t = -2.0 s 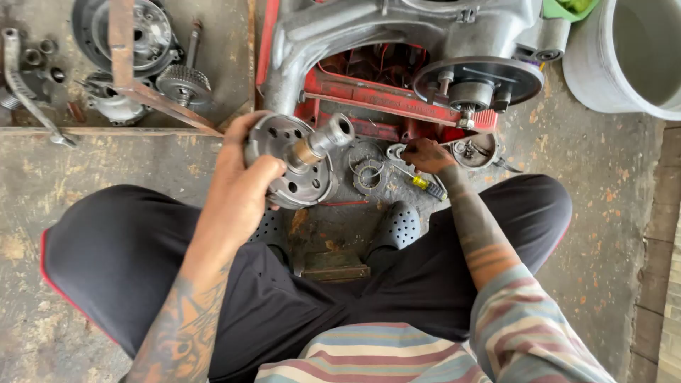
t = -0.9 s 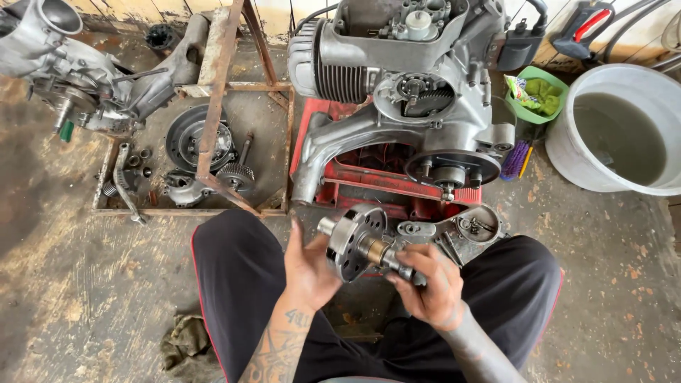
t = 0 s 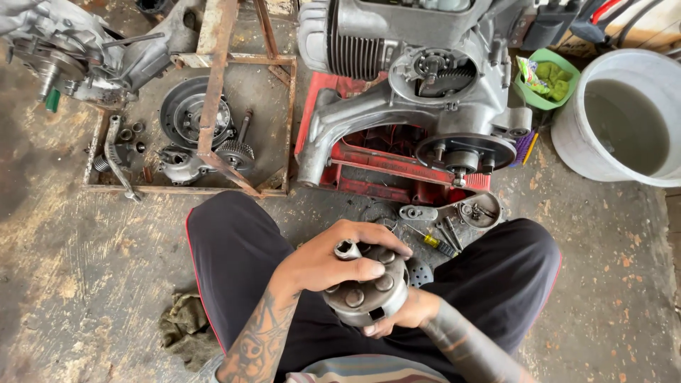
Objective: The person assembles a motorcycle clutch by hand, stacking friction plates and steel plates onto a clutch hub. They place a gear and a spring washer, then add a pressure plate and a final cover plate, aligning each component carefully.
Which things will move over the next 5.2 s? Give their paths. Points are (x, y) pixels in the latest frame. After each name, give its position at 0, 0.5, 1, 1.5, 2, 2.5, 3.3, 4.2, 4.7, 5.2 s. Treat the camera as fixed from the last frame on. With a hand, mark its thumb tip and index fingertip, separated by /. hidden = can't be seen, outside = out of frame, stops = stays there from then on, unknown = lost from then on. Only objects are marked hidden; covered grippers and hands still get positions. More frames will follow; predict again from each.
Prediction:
metal clutch basket with center shaft tool: (365, 285) (385, 234) (397, 244) (384, 249) (404, 243) (391, 259) (392, 250) (393, 231) (390, 234) (396, 239)
left hand: (380, 274)/(403, 256) (389, 230)/(391, 198) (385, 235)/(402, 197) (387, 240)/(394, 214) (398, 232)/(411, 196) (394, 250)/(411, 230) (396, 241)/(410, 219) (399, 218)/(406, 207) (380, 206)/(403, 205) (397, 230)/(408, 218)
right hand: (367, 333)/(368, 325) (393, 270)/(395, 258) (387, 285)/(394, 243) (381, 273)/(393, 274) (390, 278)/(389, 264) (363, 284)/(391, 298) (374, 299)/(365, 287) (363, 264)/(375, 245) (380, 268)/(372, 236) (369, 271)/(387, 288)

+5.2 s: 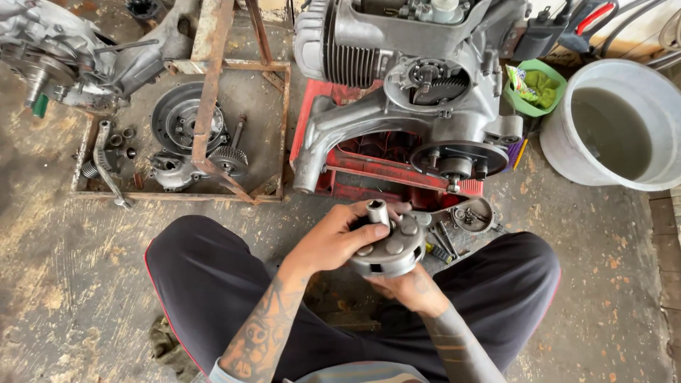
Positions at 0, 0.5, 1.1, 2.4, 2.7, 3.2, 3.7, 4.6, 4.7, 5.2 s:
metal clutch basket with center shaft tool: (388, 245) (402, 230) (380, 261) (405, 247) (408, 225) (371, 292) (404, 227) (406, 234) (411, 222) (405, 228)
left hand: (390, 236)/(400, 224) (380, 210)/(396, 184) (380, 239)/(411, 238) (391, 214)/(420, 210) (418, 229)/(414, 195) (369, 285)/(419, 277) (412, 281)/(410, 193) (368, 211)/(405, 190) (374, 206)/(392, 183) (401, 231)/(407, 199)
right hand: (362, 277)/(380, 294) (389, 262)/(391, 239) (375, 290)/(373, 301) (379, 290)/(372, 273) (384, 243)/(388, 238) (359, 279)/(360, 280) (377, 253)/(379, 260) (383, 258)/(382, 271) (388, 238)/(389, 235) (375, 277)/(377, 272)

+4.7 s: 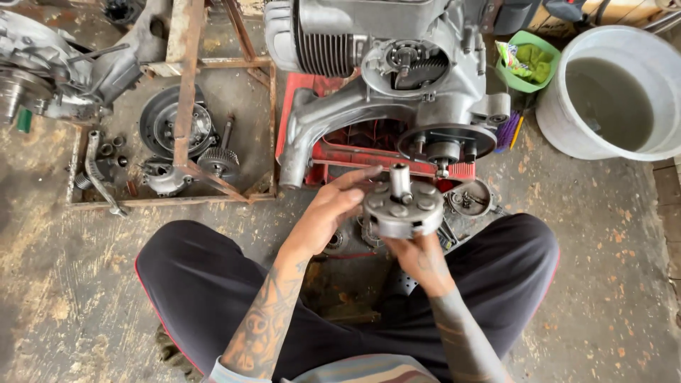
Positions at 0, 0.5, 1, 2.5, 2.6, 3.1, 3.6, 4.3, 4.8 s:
metal clutch basket with center shaft tool: (403, 210) (397, 217) (367, 268) (394, 214) (391, 220) (370, 286) (400, 215) (387, 223) (397, 220)
left hand: (360, 196)/(380, 170) (392, 221)/(396, 187) (349, 250)/(403, 253) (394, 213)/(392, 180) (391, 219)/(394, 185) (358, 270)/(413, 271) (389, 226)/(397, 186) (354, 200)/(379, 177) (395, 222)/(401, 185)
right hand: (381, 227)/(381, 224) (369, 268)/(371, 263) (361, 307)/(359, 305) (364, 241)/(369, 227) (366, 244)/(371, 232) (353, 279)/(358, 287) (365, 278)/(362, 270) (367, 246)/(362, 239) (367, 252)/(362, 265)

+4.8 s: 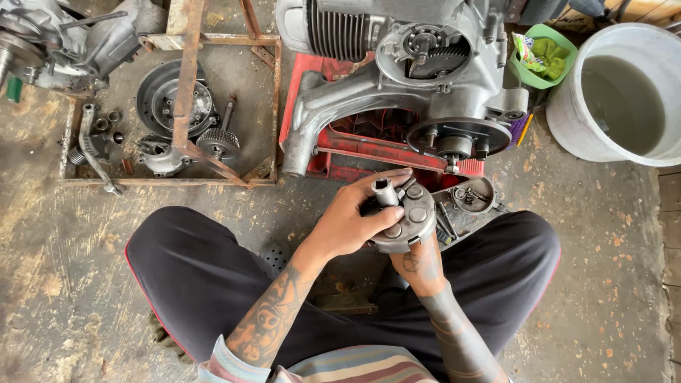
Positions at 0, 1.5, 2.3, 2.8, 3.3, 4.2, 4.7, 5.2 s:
metal clutch basket with center shaft tool: (402, 216) (378, 268) (391, 226) (389, 216) (399, 221) (368, 233) (406, 250) (428, 262)
left hand: (402, 218)/(410, 181) (337, 238)/(414, 254) (390, 229)/(403, 194) (367, 202)/(391, 174) (386, 231)/(396, 191) (341, 205)/(376, 219) (405, 276)/(405, 220) (422, 262)/(434, 239)
right hand: (370, 246)/(363, 259) (377, 310)/(372, 310) (372, 275)/(371, 270) (372, 240)/(373, 234) (381, 257)/(384, 263) (407, 260)/(398, 243) (416, 262)/(417, 234) (426, 253)/(430, 242)

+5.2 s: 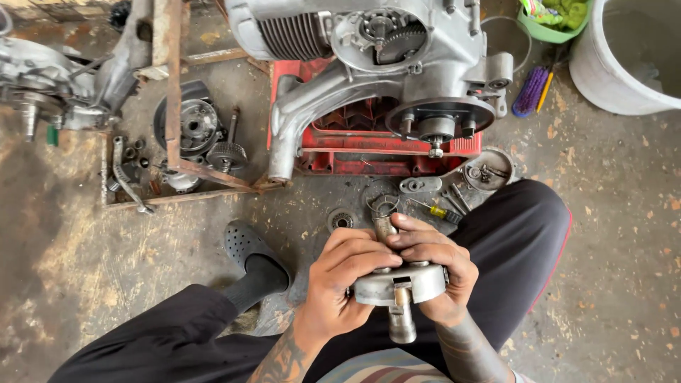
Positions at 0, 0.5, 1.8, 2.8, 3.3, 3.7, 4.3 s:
metal clutch basket with center shaft tool: (399, 283) (366, 234) (337, 236) (223, 258) (253, 228) (251, 200) (230, 215)
left hand: (390, 285)/(397, 261) (362, 241)/(360, 218) (312, 241)/(325, 225) (187, 254)/(213, 236) (220, 225)/(233, 210) (218, 194)/(234, 183) (195, 212)/(211, 197)
right hand: (403, 271)/(405, 260) (367, 240)/(370, 219) (351, 229)/(345, 226) (403, 215)/(408, 207) (415, 236)/(421, 227) (411, 229)/(422, 217) (404, 227)/(413, 219)

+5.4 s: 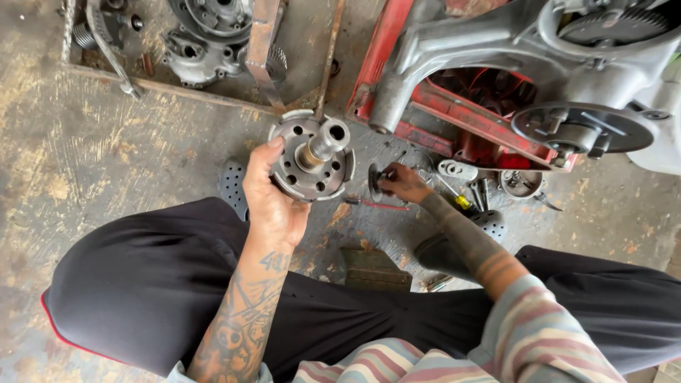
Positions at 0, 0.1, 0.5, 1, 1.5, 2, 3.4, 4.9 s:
metal clutch basket with center shaft tool: (311, 157) (318, 161) (349, 186) (419, 189) (421, 192) (425, 198) (419, 204) (351, 183)
clutch gear with round steel plate: (378, 182) (388, 188) (479, 202) (555, 212) (561, 208) (551, 206) (470, 211) (381, 178)
left hand: (274, 135)/(296, 134) (289, 142)/(307, 140) (325, 166)/(340, 164) (430, 171)/(413, 166) (435, 176)/(419, 164) (420, 166)/(432, 170) (403, 167)/(430, 176) (311, 156)/(330, 151)
right hand: (377, 185)/(384, 176) (392, 184)/(389, 178) (500, 199)/(490, 185) (508, 222)/(518, 183) (501, 223)/(515, 187) (489, 223)/(504, 184) (457, 229)/(475, 171) (432, 196)/(436, 184)

